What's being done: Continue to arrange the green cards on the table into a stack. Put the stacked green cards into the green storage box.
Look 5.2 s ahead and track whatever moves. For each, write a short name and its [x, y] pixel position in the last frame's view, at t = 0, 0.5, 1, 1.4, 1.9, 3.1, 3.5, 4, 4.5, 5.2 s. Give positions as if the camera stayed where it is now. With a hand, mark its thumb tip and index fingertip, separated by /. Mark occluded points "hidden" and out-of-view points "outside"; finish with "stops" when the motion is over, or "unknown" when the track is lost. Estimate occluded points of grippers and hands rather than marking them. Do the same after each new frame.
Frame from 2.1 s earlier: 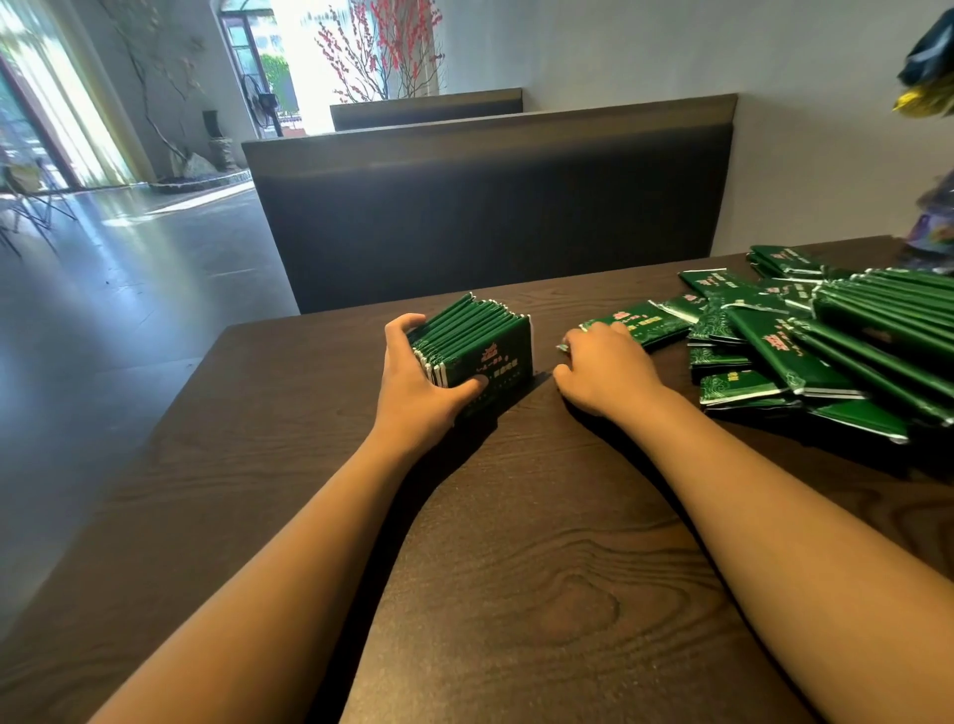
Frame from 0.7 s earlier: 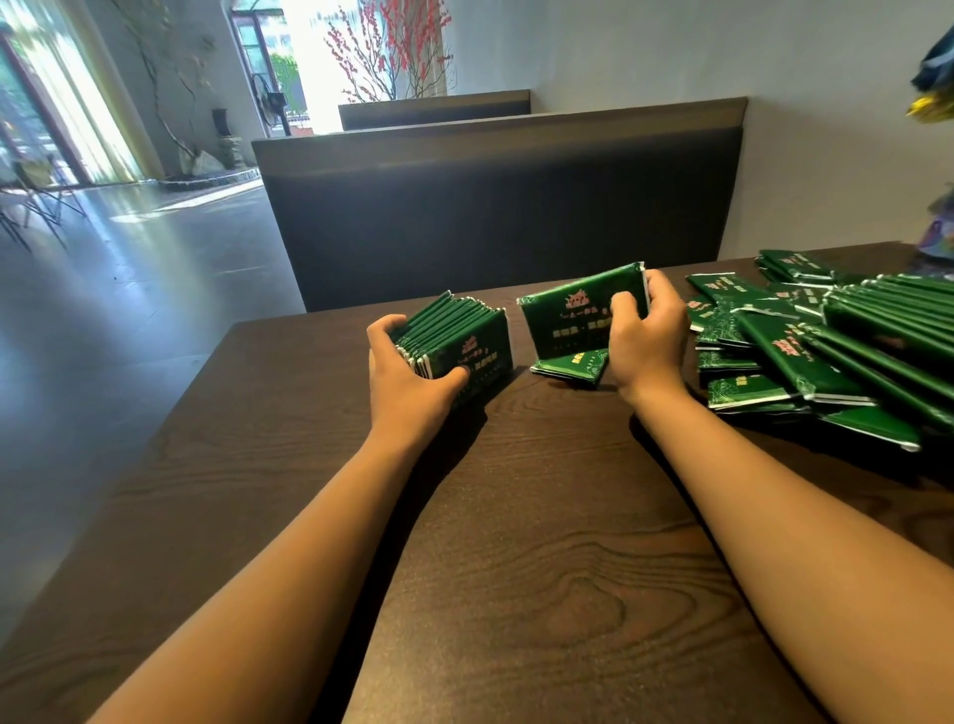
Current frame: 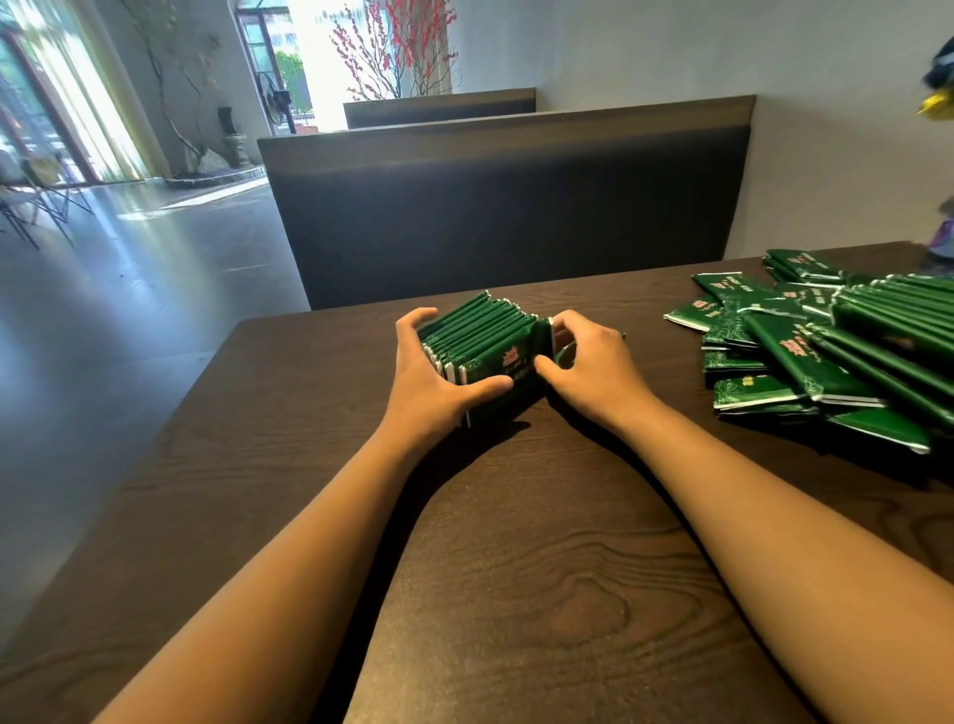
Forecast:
stack of green cards: [480, 343] [501, 367] [510, 370] [473, 346] [483, 348] [474, 346] [478, 339] [525, 382] [513, 379] [171, 589]
green card: [593, 345] [593, 345] [593, 345] [593, 345] [572, 354] [590, 311] [487, 365] hidden hidden hidden
left hand: [512, 384]/[442, 310] [496, 398]/[457, 310] [514, 418]/[463, 307] [490, 386]/[425, 304] [497, 387]/[434, 306] [490, 378]/[424, 308] [506, 386]/[437, 306] [516, 430]/[471, 311] [499, 415]/[454, 322] [135, 631]/[129, 563]
right hand: [537, 354]/[542, 338] [539, 306]/[527, 301] [547, 303]/[513, 322] [566, 340]/[576, 299] [551, 371]/[569, 330] [642, 302]/[642, 281] [528, 368]/[531, 318] [567, 291]/[534, 304] [533, 413]/[536, 302] [109, 651]/[180, 415]

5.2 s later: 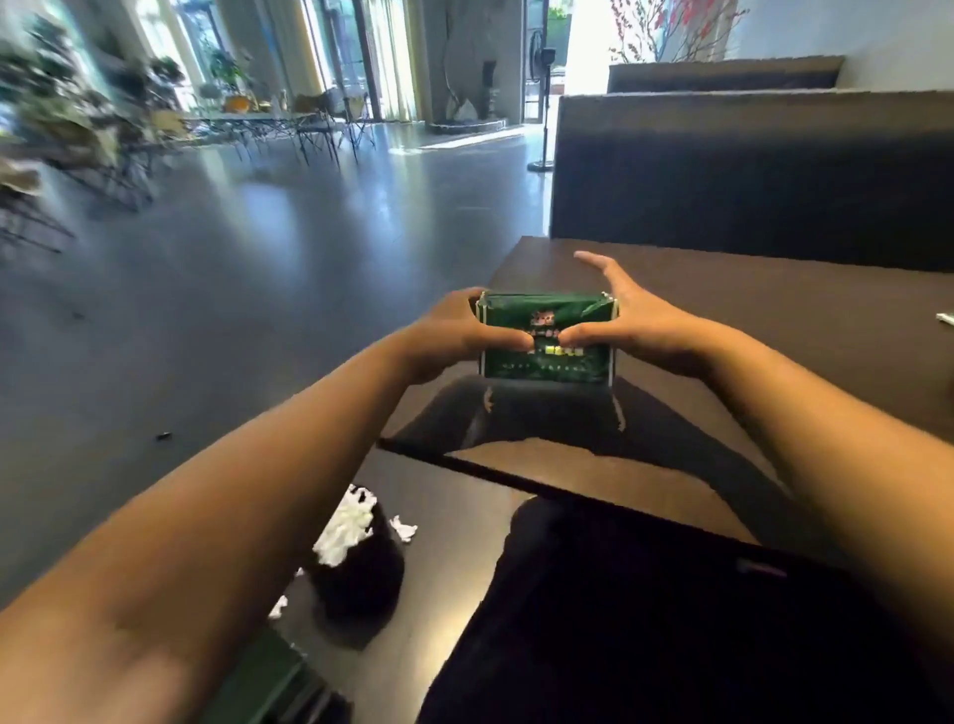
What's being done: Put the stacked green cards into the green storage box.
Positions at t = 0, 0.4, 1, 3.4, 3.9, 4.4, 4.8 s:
stack of green cards: [547, 337] [299, 407] [248, 642] hidden hidden hidden hidden
left hand: [524, 352]/[520, 323] [269, 435]/[289, 397] [224, 693]/[268, 655] unknown
right hand: [547, 337]/[570, 252] [295, 427]/[323, 326] [239, 677]/[236, 571] outside unknown

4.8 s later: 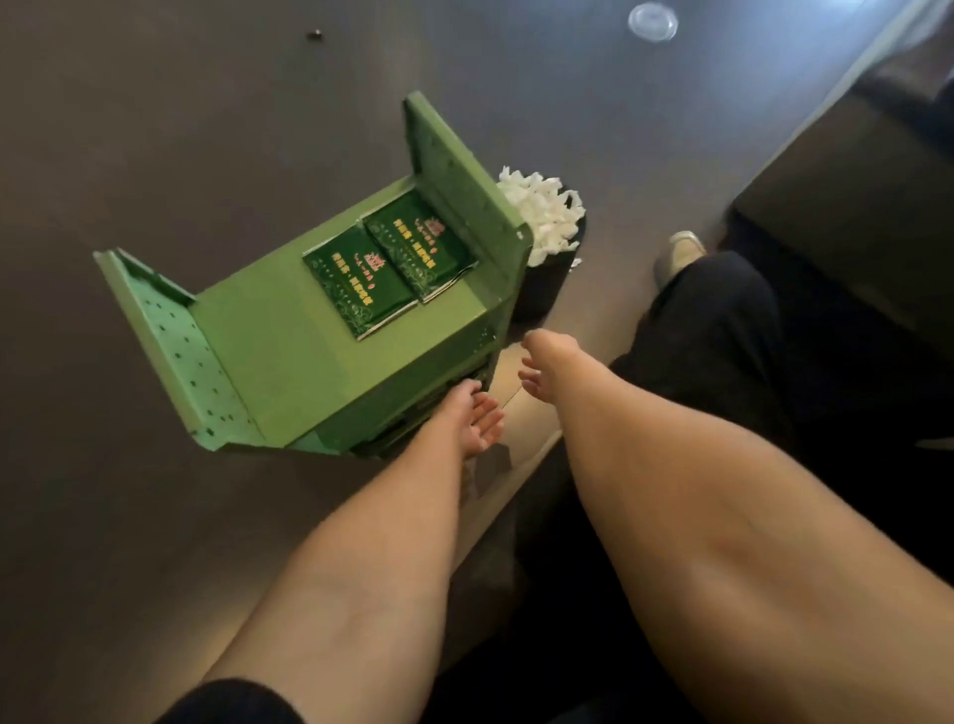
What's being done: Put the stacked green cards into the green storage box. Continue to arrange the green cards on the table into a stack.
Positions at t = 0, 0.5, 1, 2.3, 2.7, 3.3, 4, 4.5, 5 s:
left hand: [483, 385]/[495, 394] [644, 155]/[690, 170] outside outside outside outside outside outside outside
right hand: [526, 345]/[530, 357] [683, 40]/[658, 57] outside unknown

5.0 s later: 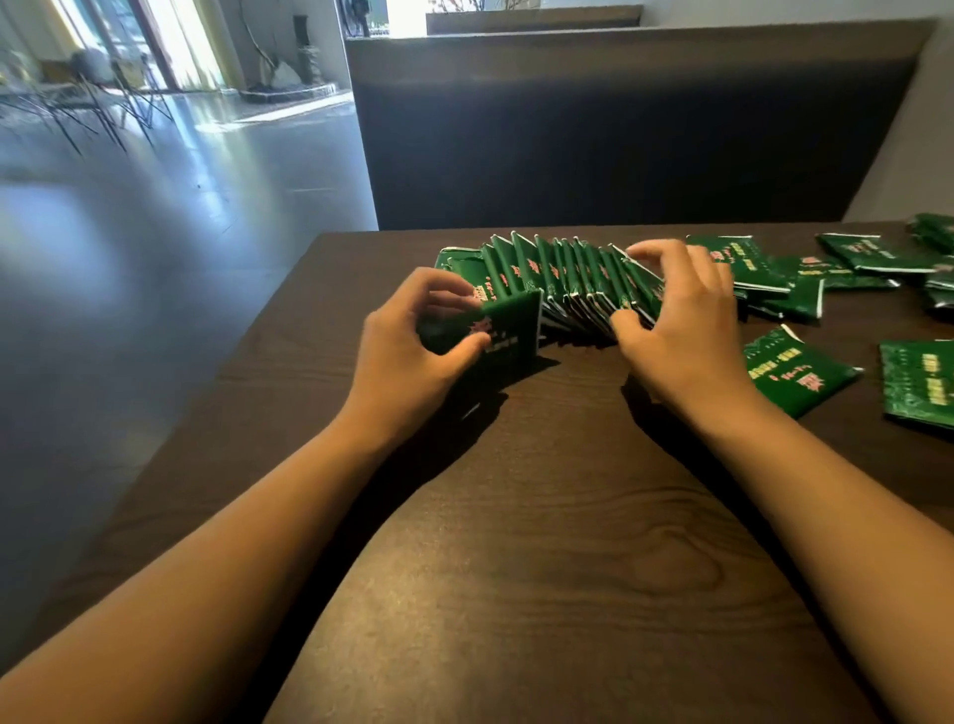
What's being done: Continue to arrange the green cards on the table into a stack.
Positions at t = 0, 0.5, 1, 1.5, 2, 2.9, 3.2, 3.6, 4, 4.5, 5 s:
stack of green cards: [484, 340] [489, 337] [485, 336] [480, 362] [492, 357] [501, 345] [499, 343] [498, 342] [494, 347] [509, 353] [502, 350]
green card: [639, 284] [643, 294] [657, 272] [546, 318] [508, 366] hidden hidden hidden hidden hidden hidden
green card: hidden hidden hidden hidden [646, 297] [646, 295] [642, 298] [640, 272] [620, 289] [517, 364] hidden
left hand: [483, 338]/[469, 291] [473, 346]/[460, 290] [460, 340]/[455, 296] [461, 305]/[468, 305] [502, 369]/[491, 304] [480, 356]/[472, 311] [480, 355]/[467, 301] [475, 350]/[464, 299] [471, 337]/[468, 303] [494, 361]/[489, 315] [480, 354]/[475, 313]
right hand: [622, 307]/[633, 255] [650, 344]/[638, 284] [696, 292]/[673, 250] [584, 311]/[589, 269] [537, 354]/[513, 311] [654, 337]/[630, 287] [635, 335]/[633, 292] [663, 289]/[647, 237] [668, 268]/[674, 250] [551, 343]/[538, 279] [601, 299]/[596, 251]

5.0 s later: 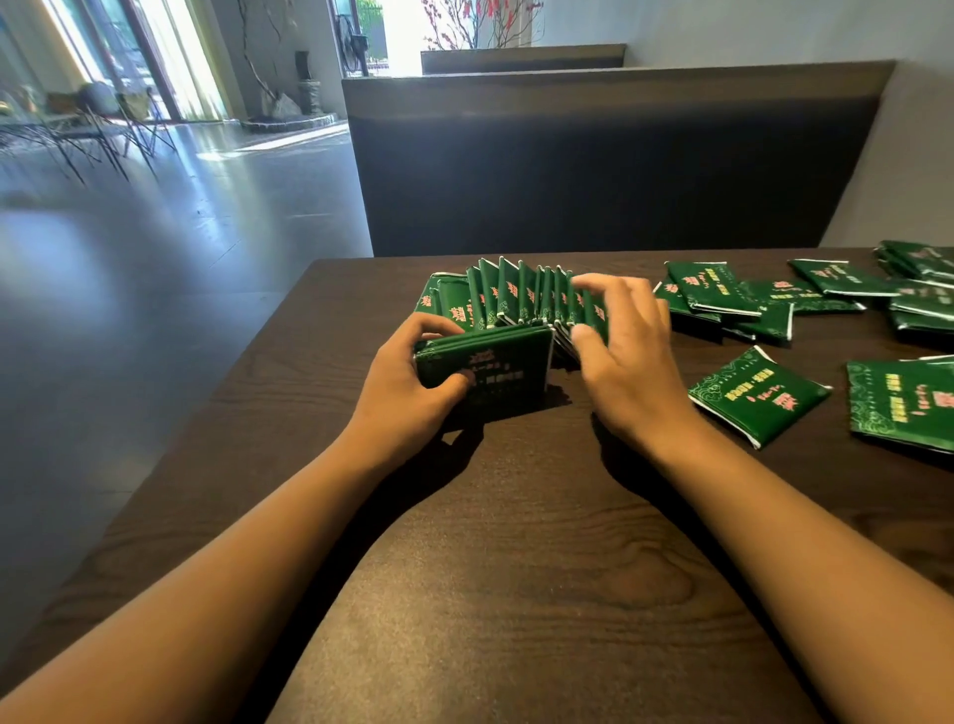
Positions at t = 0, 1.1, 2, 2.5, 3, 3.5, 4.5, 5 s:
stack of green cards: [486, 372] [480, 370] [487, 353] [485, 371] [484, 364] [484, 362] [471, 355] [487, 360]
green card: [593, 311] [600, 321] [498, 375] [494, 383] hidden hidden hidden hidden
green card: hidden hidden hidden [620, 328] [619, 321] [608, 343] [554, 353] [497, 380]
left hand: [466, 376]/[459, 337] [466, 371]/[447, 326] [483, 380]/[461, 326] [479, 387]/[461, 314] [479, 376]/[443, 308] [475, 372]/[444, 310] [457, 356]/[454, 329] [488, 385]/[462, 319]
right hand: [579, 323]/[574, 278] [595, 328]/[588, 304] [536, 361]/[549, 307] [507, 388]/[503, 308] [561, 372]/[568, 296] [594, 369]/[590, 315] [583, 338]/[587, 316] [522, 397]/[507, 309]

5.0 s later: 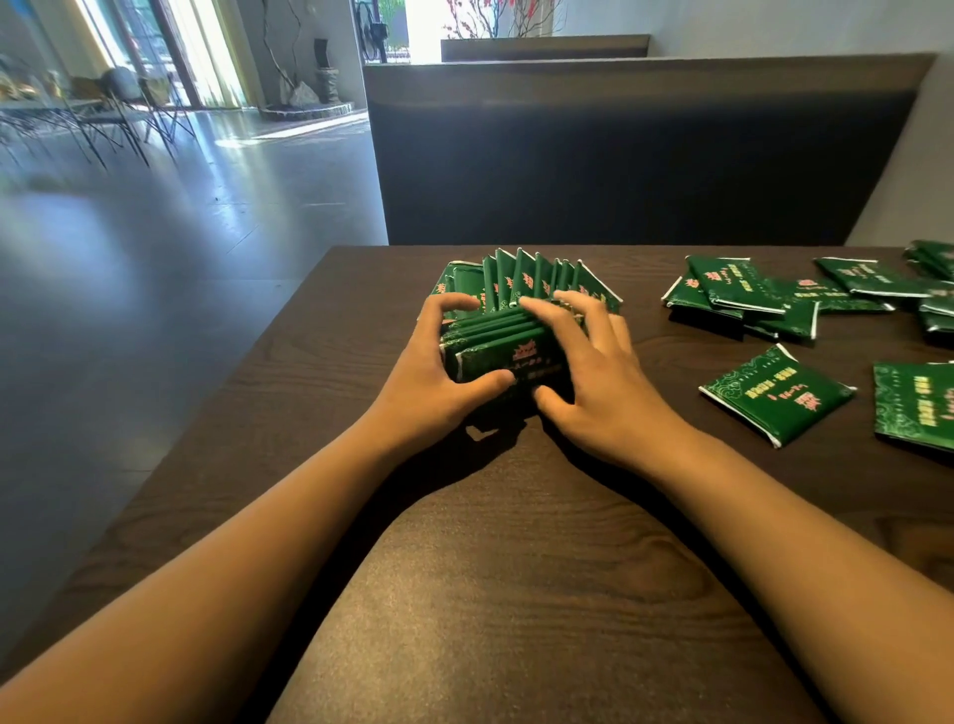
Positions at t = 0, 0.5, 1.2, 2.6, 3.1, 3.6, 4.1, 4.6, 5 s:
green card: [598, 288] [595, 307] [598, 320] [527, 361] [506, 372] hidden hidden hidden hidden
green card: hidden hidden hidden [588, 295] [588, 295] [585, 311] [597, 327] [613, 316] [653, 277]
left hand: [505, 374]/[480, 307] [493, 371]/[466, 299] [495, 367]/[465, 297] [514, 353]/[468, 294] [510, 382]/[469, 291] [501, 372]/[456, 292] [506, 368]/[456, 288] stops
right hand: [538, 388]/[526, 298] [589, 322]/[599, 252] [616, 353]/[603, 315] [558, 359]/[578, 316] [526, 401]/[520, 296] [582, 373]/[586, 282] [593, 361]/[586, 300] [637, 319]/[615, 301] [669, 295]/[675, 281]

